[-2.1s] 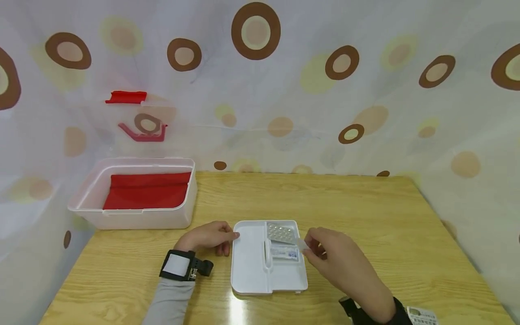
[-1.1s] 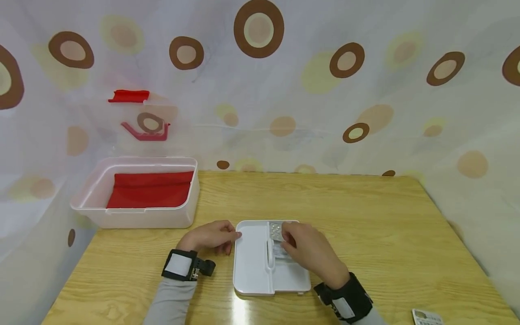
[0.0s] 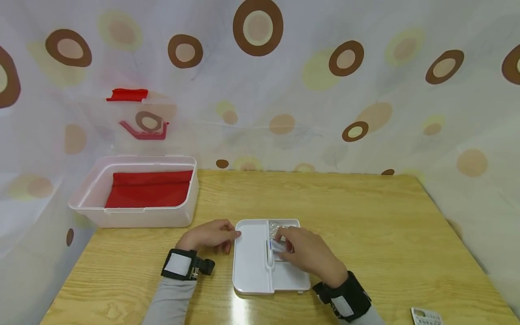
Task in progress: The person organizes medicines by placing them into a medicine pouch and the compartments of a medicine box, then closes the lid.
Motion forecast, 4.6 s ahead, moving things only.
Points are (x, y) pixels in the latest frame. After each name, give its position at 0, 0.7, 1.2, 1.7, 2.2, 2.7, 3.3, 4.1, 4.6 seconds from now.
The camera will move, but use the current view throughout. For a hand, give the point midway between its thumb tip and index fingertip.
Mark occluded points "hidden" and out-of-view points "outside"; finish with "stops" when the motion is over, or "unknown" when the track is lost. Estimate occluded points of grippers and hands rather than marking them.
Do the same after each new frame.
white and blue adhesive bandage strip: (278, 246) (280, 249) (282, 249) (286, 253) stops
small white medicine sachet with red mark: hidden hidden hidden hidden outside outside (365, 324) (309, 257) (291, 250)
right hand: (284, 246) (286, 252) (289, 248) (320, 260) (391, 321) outside (370, 317) (315, 254) (296, 251)

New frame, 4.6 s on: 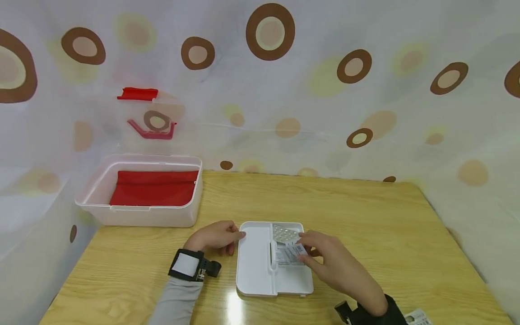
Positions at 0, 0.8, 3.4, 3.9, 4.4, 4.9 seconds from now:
small white medicine sachet with red mark: (295, 252) (293, 275) stops
blister pack of green and white capsules: (418, 318) (418, 318) (397, 314) (353, 290) (305, 259) (262, 259)
right hand: (300, 253) (293, 265) (387, 305) (340, 280) (296, 255) (266, 244)

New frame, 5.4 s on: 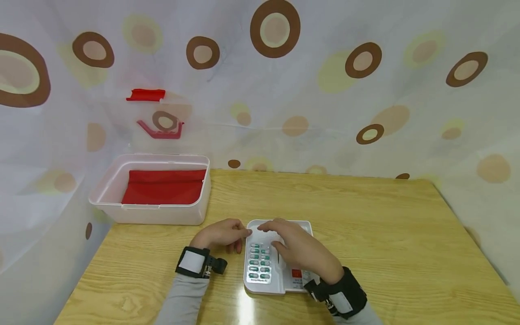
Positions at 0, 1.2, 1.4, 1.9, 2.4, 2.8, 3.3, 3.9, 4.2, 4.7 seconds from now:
white compartment tray: (279, 257) (280, 257) (275, 261) (213, 229) (154, 182) (142, 171) (133, 173) (136, 178) (137, 178) (140, 180)
white and blue adhesive bandage strip: hidden (296, 255) (291, 258) (235, 226) (174, 179) (159, 169) (148, 170) (149, 176) (150, 177) (153, 179)
small white medicine sachet with red mark: (298, 277) (299, 279) (295, 282) (236, 253) (175, 198) (157, 188) (145, 186) (146, 190) (148, 193) (150, 194)
blister pack of green and white capsules: (259, 263) (257, 262) (252, 267) (189, 236) (132, 190) (121, 179) (112, 180) (115, 185) (116, 185) (119, 187)
left hand: (254, 233) (254, 243) (248, 253) (187, 216) (134, 172) (122, 164) (114, 165) (116, 170) (118, 172) unknown
right hand: (272, 233) (311, 234) (306, 234) (253, 218) (199, 202) (181, 194) (175, 192) (175, 196) (174, 198) unknown

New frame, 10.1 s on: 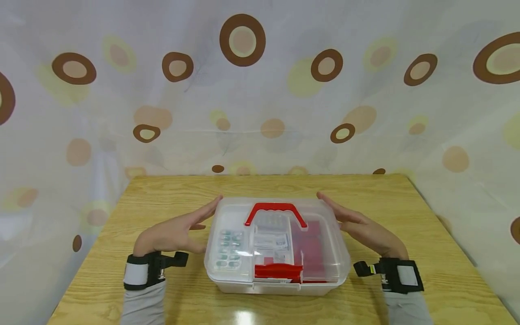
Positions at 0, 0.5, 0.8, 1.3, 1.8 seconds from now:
left hand: (225, 219) (230, 217) (246, 223) (280, 250) unknown

